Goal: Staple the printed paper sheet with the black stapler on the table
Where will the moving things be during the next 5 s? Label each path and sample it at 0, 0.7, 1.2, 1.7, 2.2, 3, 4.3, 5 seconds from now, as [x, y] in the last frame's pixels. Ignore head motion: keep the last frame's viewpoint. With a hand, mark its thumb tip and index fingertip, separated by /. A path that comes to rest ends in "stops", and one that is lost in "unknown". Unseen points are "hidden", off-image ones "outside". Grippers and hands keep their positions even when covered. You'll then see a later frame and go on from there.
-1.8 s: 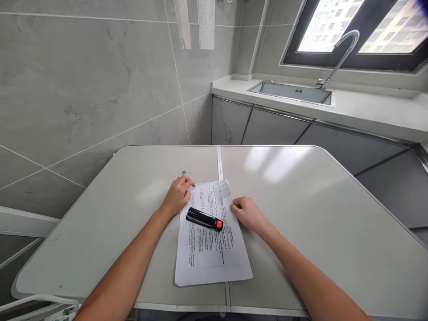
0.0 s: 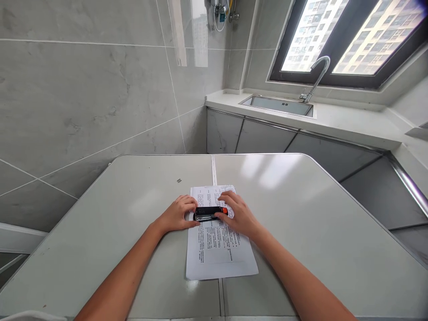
black stapler with orange button: [211, 213] [209, 213] [218, 204] [213, 202] [211, 214] [211, 213] [214, 215] [214, 215]
small strip of staples: hidden hidden hidden [188, 205] hidden hidden [254, 187] [249, 180]
left hand: [200, 224]/[196, 217] [200, 224]/[192, 217] [199, 218]/[198, 199] [189, 194]/[195, 192] [178, 186]/[179, 185] [206, 226]/[210, 211] [177, 192]/[183, 189] [181, 193]/[183, 192]
right hand: [218, 212]/[217, 204] [222, 212]/[219, 210] [220, 209]/[215, 202] [219, 210]/[209, 209] [214, 221]/[209, 212] [211, 224]/[200, 222] [256, 188]/[253, 191] [243, 187]/[240, 188]

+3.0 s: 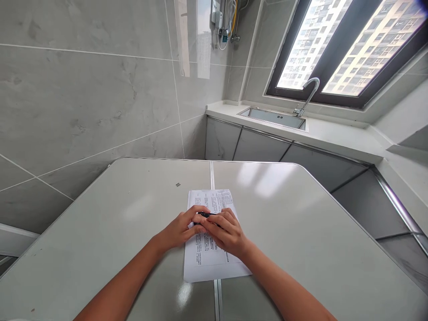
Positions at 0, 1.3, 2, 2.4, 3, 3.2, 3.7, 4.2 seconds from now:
black stapler with orange button: [209, 218] [212, 219] [212, 219] [210, 220] [215, 216] [214, 217] [216, 216] [214, 229]
small strip of staples: [178, 185] [178, 189] hidden hidden [196, 211] [195, 212] hidden hidden
small strip of staples: hidden [251, 194] [246, 186] stops
left hand: [205, 229]/[209, 214] [176, 196]/[182, 193] [180, 197]/[182, 195] [188, 199]/[189, 196] [199, 216]/[200, 206] [199, 216]/[201, 210] [196, 216]/[200, 214] [204, 224]/[203, 222]
right hand: [209, 227]/[199, 225] [252, 195]/[250, 197] [241, 193]/[238, 194] [210, 226]/[204, 213] [216, 218]/[212, 210] [215, 219]/[212, 211] [217, 219]/[213, 210] [212, 230]/[207, 222]

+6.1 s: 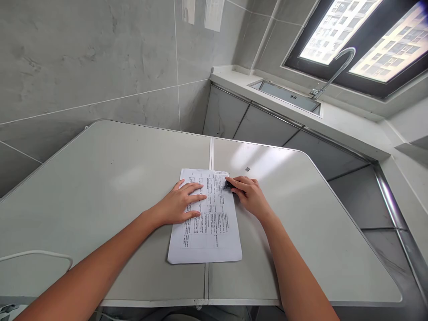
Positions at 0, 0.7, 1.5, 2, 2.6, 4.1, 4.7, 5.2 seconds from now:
printed paper sheets: [205, 216] [205, 216] [205, 216] [203, 217] [246, 223] stops
black stapler with orange button: [234, 187] [232, 188] [249, 179] [195, 202] [238, 209] [242, 212] stops
left hand: [199, 213]/[207, 199] [199, 213]/[207, 199] [199, 211]/[205, 197] [165, 164]/[162, 177] [164, 163]/[154, 178] [157, 167]/[152, 177] [169, 173]/[175, 177] [180, 180]/[186, 187]
right hand: [236, 187]/[225, 180] [235, 188]/[223, 183] [253, 183]/[250, 177] [199, 209]/[195, 202] [242, 213]/[239, 201] [269, 179]/[267, 181] stops

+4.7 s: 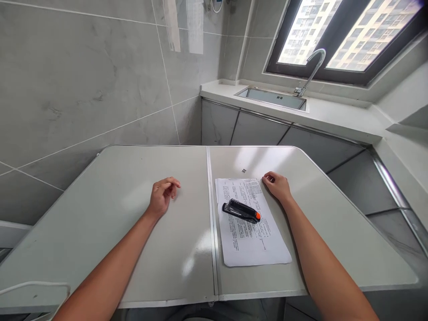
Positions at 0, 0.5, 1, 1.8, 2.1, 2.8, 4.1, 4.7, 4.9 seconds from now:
printed paper sheets: [249, 222] [249, 222] [249, 222] [237, 233] [218, 241] [180, 240] stops
black stapler with orange button: [241, 211] [241, 211] [241, 211] [226, 221] [204, 225] [170, 219] [174, 222] stops
small strip of staples: [243, 170] [243, 170] [243, 170] [243, 170] [243, 170] [243, 170] [186, 168] [179, 172] [179, 172]
left hand: [171, 183]/[177, 186] [181, 189]/[188, 194] [182, 188]/[189, 194] [182, 184]/[186, 193] [177, 180]/[181, 187] [157, 173]/[150, 186] [163, 175]/[156, 187] stops
right hand: [264, 178]/[264, 180] [263, 179]/[263, 181] [246, 208]/[235, 196] [229, 232]/[210, 219] [205, 235]/[190, 220] [164, 231]/[160, 222] [188, 170]/[184, 166] [212, 167]/[213, 173] [242, 174]/[246, 179]

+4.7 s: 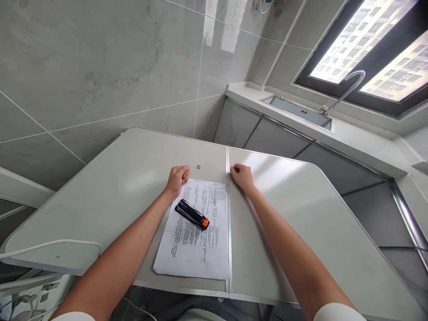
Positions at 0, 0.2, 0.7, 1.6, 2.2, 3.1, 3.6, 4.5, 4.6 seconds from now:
printed paper sheets: [196, 229] [196, 229] [196, 229] [199, 230] [206, 229] [231, 221] stops
black stapler with orange button: [193, 214] [193, 214] [193, 214] [193, 214] [193, 214] [193, 214] [225, 206] [226, 204] [226, 203]
left hand: [190, 167]/[181, 178] [190, 167]/[182, 178] [189, 165]/[189, 175] [201, 177]/[200, 181] [200, 173]/[200, 176] [209, 194]/[210, 195] [215, 211]/[213, 200] [213, 209]/[209, 201] [213, 209]/[209, 201]
right hand: [232, 168]/[231, 174] [261, 181]/[264, 186] [274, 189]/[277, 195] [226, 207]/[226, 213] [229, 211]/[225, 212] [254, 204]/[251, 205] [232, 214]/[230, 208] [248, 203]/[257, 217] [248, 203]/[253, 215]

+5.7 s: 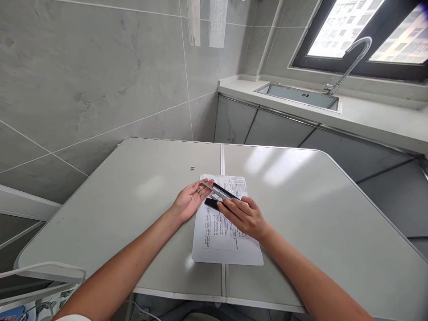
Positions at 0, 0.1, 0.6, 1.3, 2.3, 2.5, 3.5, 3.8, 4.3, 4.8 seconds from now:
black stapler with orange button: [221, 198] [222, 198] [224, 206] [222, 203] [224, 206] [224, 206] [224, 206] [224, 206] [223, 207] [227, 202]
left hand: [200, 181]/[207, 180] [200, 182]/[206, 180] [193, 177]/[196, 175] [216, 212]/[220, 216] [194, 181]/[196, 173] [193, 181]/[194, 171] [191, 179]/[194, 179] [192, 178]/[197, 175] [199, 179]/[202, 180] [202, 183]/[207, 177]
right hand: [227, 209]/[216, 207] [228, 207]/[217, 206] [224, 210]/[224, 204] [222, 213]/[219, 216] [268, 182]/[262, 174] [266, 183]/[261, 179] [267, 183]/[263, 176] [266, 182]/[262, 174] [223, 212]/[220, 197] [232, 203]/[226, 195]

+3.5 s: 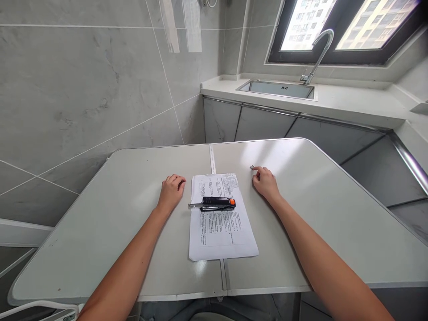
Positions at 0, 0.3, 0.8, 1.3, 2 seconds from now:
left hand: [183, 183]/[187, 182] [183, 182]/[188, 178] [189, 182]/[193, 182] [193, 184]/[197, 179] [204, 201]/[206, 200]
right hand: [256, 176]/[252, 170] [255, 175]/[251, 168] [215, 210]/[211, 196] [223, 200]/[217, 193] [224, 202]/[217, 197]

